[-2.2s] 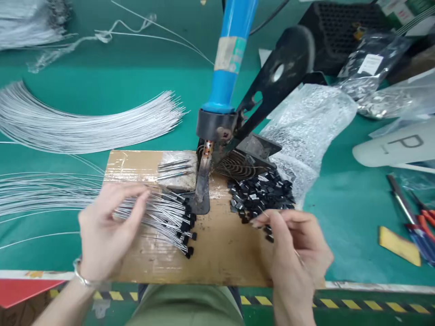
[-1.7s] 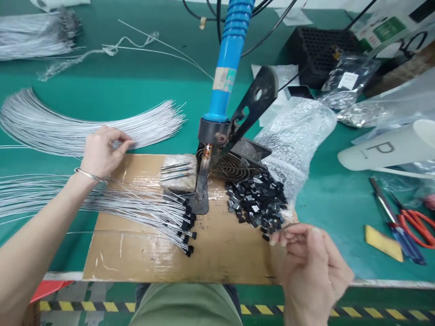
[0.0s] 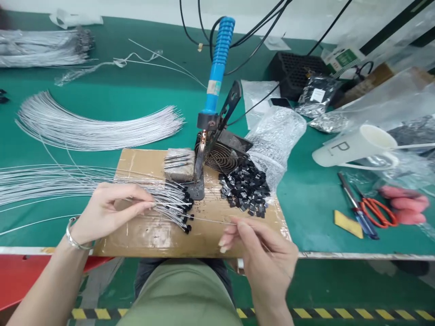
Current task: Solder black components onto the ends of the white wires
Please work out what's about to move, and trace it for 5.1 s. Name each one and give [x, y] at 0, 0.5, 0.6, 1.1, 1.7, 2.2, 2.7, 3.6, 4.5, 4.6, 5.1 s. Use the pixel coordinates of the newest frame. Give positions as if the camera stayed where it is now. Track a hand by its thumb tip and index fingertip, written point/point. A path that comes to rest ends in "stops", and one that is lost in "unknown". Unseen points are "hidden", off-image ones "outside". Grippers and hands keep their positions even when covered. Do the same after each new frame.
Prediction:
thin solder wire: [228, 224] [221, 229] [222, 229] [220, 225] [216, 216] [217, 213] [215, 203] [220, 212] [226, 208] stops
small bunch of white wires: [146, 205] [165, 214] [166, 215] [169, 219] [176, 209] [176, 206] [173, 203] [176, 203] stops
left hand: [151, 203]/[154, 209] [168, 218]/[169, 222] [167, 219]/[170, 223] [165, 216]/[155, 232] [187, 209]/[189, 217] [192, 205]/[191, 215] [186, 202]/[185, 209] [189, 204]/[187, 211] [187, 208]/[187, 215] [188, 208]/[187, 217] [186, 207]/[187, 212]
right hand: [234, 224]/[230, 223] [200, 217]/[194, 220] [201, 216]/[195, 218] [199, 221]/[201, 226] [194, 210]/[197, 216] [193, 206]/[196, 213] [226, 196]/[208, 203] [198, 201]/[193, 206] [200, 200]/[197, 207] [199, 201]/[198, 208] [200, 199]/[197, 205]

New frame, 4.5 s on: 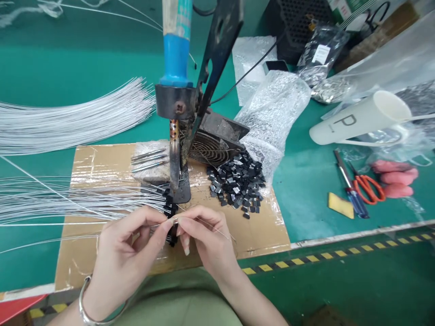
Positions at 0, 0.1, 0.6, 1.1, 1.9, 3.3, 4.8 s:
left hand: [167, 224]/[167, 232] [168, 225]/[168, 234] [166, 222]/[167, 227] [165, 222]/[166, 227] [167, 218]/[169, 223] [167, 225]/[170, 229] [166, 221]/[171, 222]

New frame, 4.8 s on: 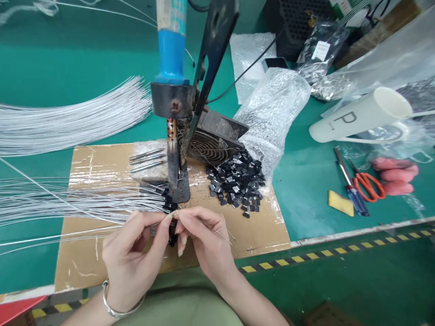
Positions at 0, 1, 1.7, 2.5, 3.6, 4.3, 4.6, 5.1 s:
thin solder wire: [216, 226] [246, 227] [250, 218] [219, 230] [214, 220] [216, 232] [218, 229] [217, 228]
small bunch of white wires: [151, 226] [150, 221] [151, 220] [152, 219] [154, 213] [150, 203] stops
small black component: hidden [216, 190] [214, 196] [177, 209] [181, 206] [176, 195] stops
left hand: [165, 221]/[170, 223] [164, 216]/[167, 214] [165, 214]/[165, 216] [171, 217]/[171, 223] [185, 200]/[172, 202] [167, 200]/[166, 201] stops
right hand: [182, 216]/[175, 218] [222, 193]/[220, 192] [218, 199]/[218, 198] [179, 207]/[177, 209] [213, 208]/[203, 198] [187, 209]/[194, 220] stops

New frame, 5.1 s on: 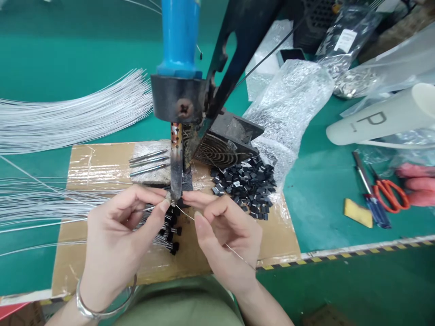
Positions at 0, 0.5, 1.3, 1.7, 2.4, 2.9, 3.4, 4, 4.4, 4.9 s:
thin solder wire: [224, 244] [223, 242] [223, 244] [222, 244] [221, 244] [222, 248] [222, 249] [219, 251] stops
right hand: [191, 217]/[199, 232] [190, 217]/[198, 231] [190, 216]/[197, 230] [189, 216]/[197, 229] [190, 216]/[197, 228] [188, 217]/[195, 228] [188, 217]/[194, 229] [186, 218]/[190, 230] stops

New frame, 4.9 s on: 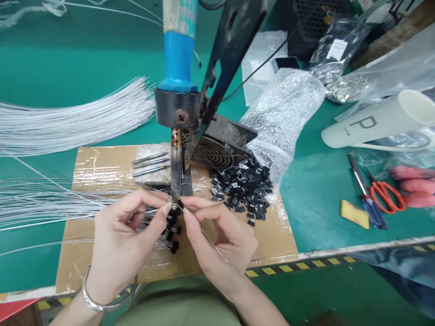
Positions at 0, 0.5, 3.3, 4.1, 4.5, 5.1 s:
thin solder wire: [215, 246] [215, 247] [229, 264] [222, 262] [220, 260] [209, 239]
small bunch of white wires: hidden hidden [124, 252] [135, 248] [133, 248] [156, 231]
left hand: [167, 208]/[169, 211] [167, 210]/[169, 212] [112, 244]/[111, 253] [122, 239]/[122, 251] [123, 236]/[117, 258] [172, 227]/[168, 240]
right hand: [186, 215]/[188, 226] [185, 215]/[186, 225] [190, 257]/[198, 277] [174, 257]/[186, 271] [177, 255]/[186, 270] [188, 227]/[180, 242]

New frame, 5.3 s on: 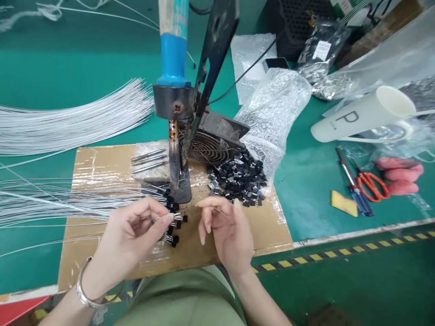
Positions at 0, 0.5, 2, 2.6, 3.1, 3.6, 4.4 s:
thin solder wire: [212, 210] [210, 220] [219, 225] [219, 229] [220, 227] [219, 224] [257, 232]
left hand: [172, 216]/[168, 225] [170, 215]/[170, 224] [172, 216]/[172, 222] [168, 215]/[168, 222] [168, 218]/[168, 224] [169, 219]/[168, 223] [166, 213]/[166, 210]
right hand: [236, 199]/[197, 210] [181, 215]/[175, 215] [184, 213]/[180, 215] [180, 216]/[176, 217] [182, 215]/[180, 220] [184, 215]/[180, 219] [227, 205]/[223, 205]

